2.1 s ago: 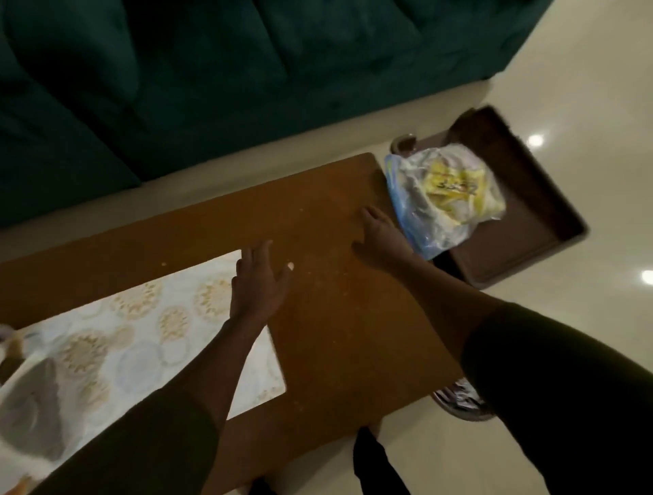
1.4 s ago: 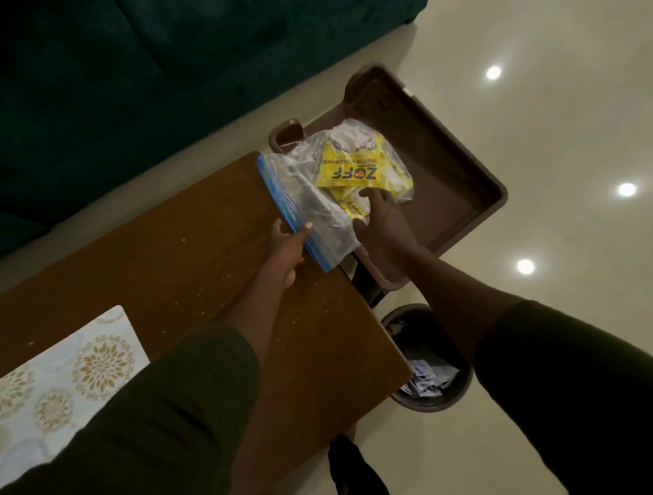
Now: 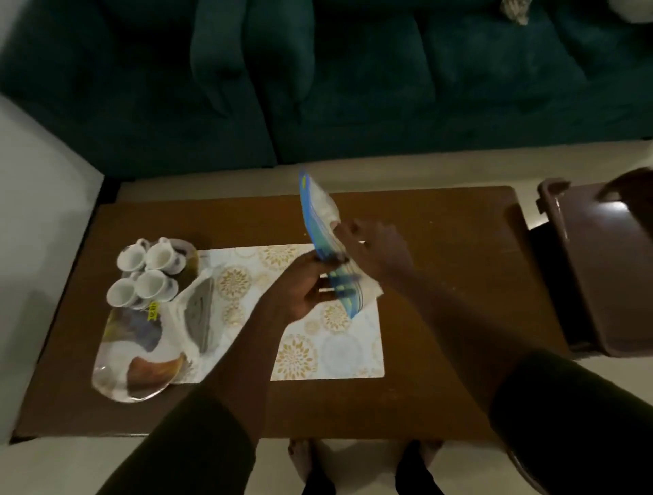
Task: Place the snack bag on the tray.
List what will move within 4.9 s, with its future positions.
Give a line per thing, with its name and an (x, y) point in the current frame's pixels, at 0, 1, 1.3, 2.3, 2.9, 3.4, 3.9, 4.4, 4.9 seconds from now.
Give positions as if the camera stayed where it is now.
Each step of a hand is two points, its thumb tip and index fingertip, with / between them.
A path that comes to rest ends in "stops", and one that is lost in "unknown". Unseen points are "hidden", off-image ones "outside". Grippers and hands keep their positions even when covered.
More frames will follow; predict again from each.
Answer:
clear zip bag with blue seal: (335, 245) (235, 248) (248, 239) (259, 253) (211, 227) (239, 253) (197, 240) (215, 233) (210, 241)
yellow Zoff snack packet: hidden (244, 260) (252, 249) (258, 256) (211, 224) (310, 184) (295, 311) (314, 342) (258, 338)
yellow Zoff snack packet: hidden hidden hidden hidden hidden (252, 277) (211, 270) (226, 270) (222, 277)
left hand: (344, 260)/(350, 255) (248, 261)/(246, 259) (248, 262)/(239, 253) (249, 276)/(237, 270) (213, 257)/(199, 252) (205, 252)/(192, 246) (173, 246)/(163, 242) (200, 242)/(186, 238) (192, 243)/(183, 241)
right hand: (335, 226)/(345, 237) (287, 227)/(285, 236) (276, 232)/(294, 212) (265, 273)/(264, 238) (224, 186)/(229, 184) (308, 92)/(286, 99) (309, 289)/(296, 289) (311, 348)/(320, 327) (261, 337)/(265, 313)

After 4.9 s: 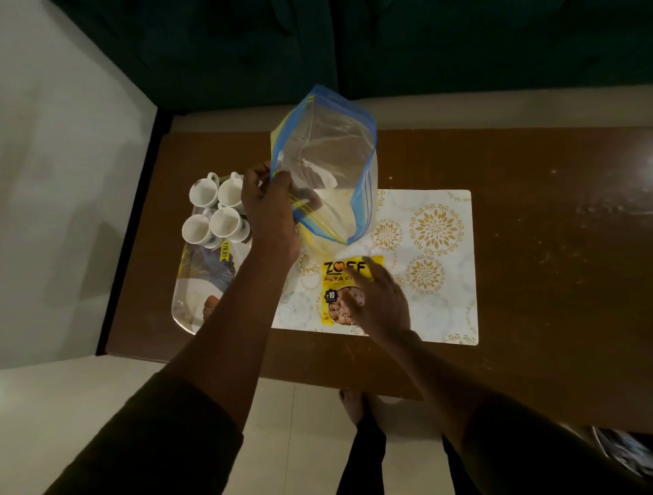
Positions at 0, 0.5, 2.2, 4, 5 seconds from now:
clear zip bag with blue seal: (326, 171) (354, 191) (356, 150) (598, 244) outside
yellow Zoff snack packet: (321, 219) (341, 215) (418, 293) (407, 288) (407, 288)
left hand: (288, 176)/(281, 173) (311, 181)/(301, 168) (312, 160)/(291, 148) (567, 209)/(524, 176) outside
right hand: (345, 289)/(349, 264) (321, 170)/(325, 174) (400, 262)/(383, 239) outside outside

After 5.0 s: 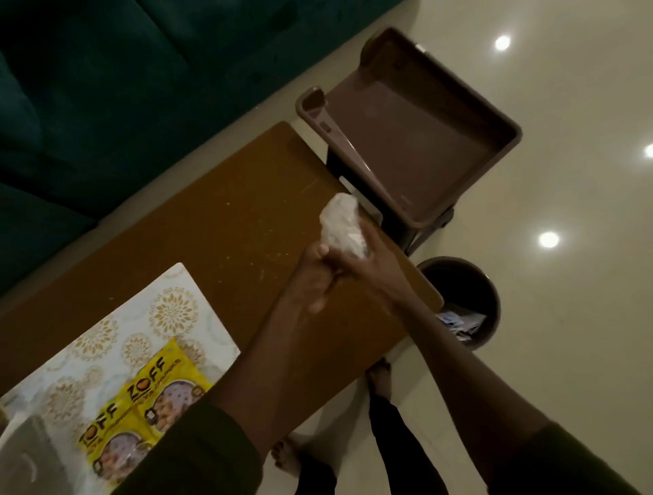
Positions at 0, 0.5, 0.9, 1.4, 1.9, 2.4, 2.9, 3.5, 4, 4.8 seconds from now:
clear zip bag with blue seal: (343, 227) (488, 260) (449, 287) hidden hidden hidden hidden hidden hidden hidden
yellow Zoff snack packet: (114, 445) (114, 445) (114, 445) (114, 445) (114, 445) (115, 441) outside outside outside outside
left hand: (344, 252)/(356, 251) (399, 232)/(404, 224) (363, 251)/(369, 245) (253, 300)/(255, 292) (83, 461)/(86, 445) (95, 446)/(95, 448) outside outside outside outside
right hand: (322, 249)/(339, 215) (475, 283)/(500, 255) (480, 275)/(481, 264) (304, 259)/(299, 250) (157, 355)/(145, 348) (125, 421)/(130, 406) outside outside outside outside

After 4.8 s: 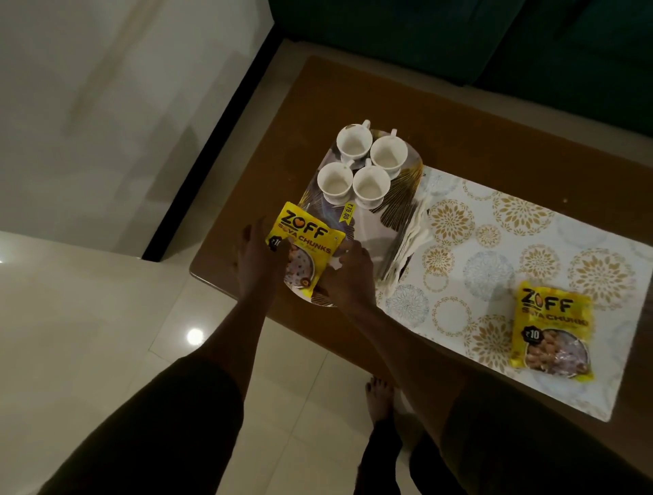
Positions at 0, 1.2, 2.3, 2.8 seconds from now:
yellow Zoff snack packet: (301, 250) (283, 238) stops
yellow Zoff snack packet: (553, 332) (551, 341) (337, 266) (347, 259)
left hand: (283, 239)/(265, 218) (548, 308)/(543, 327) (317, 278)/(305, 256) (320, 267)/(310, 246)
right hand: (326, 266)/(339, 246) (575, 325)/(564, 339) (348, 294)/(368, 252) (348, 290)/(352, 268)

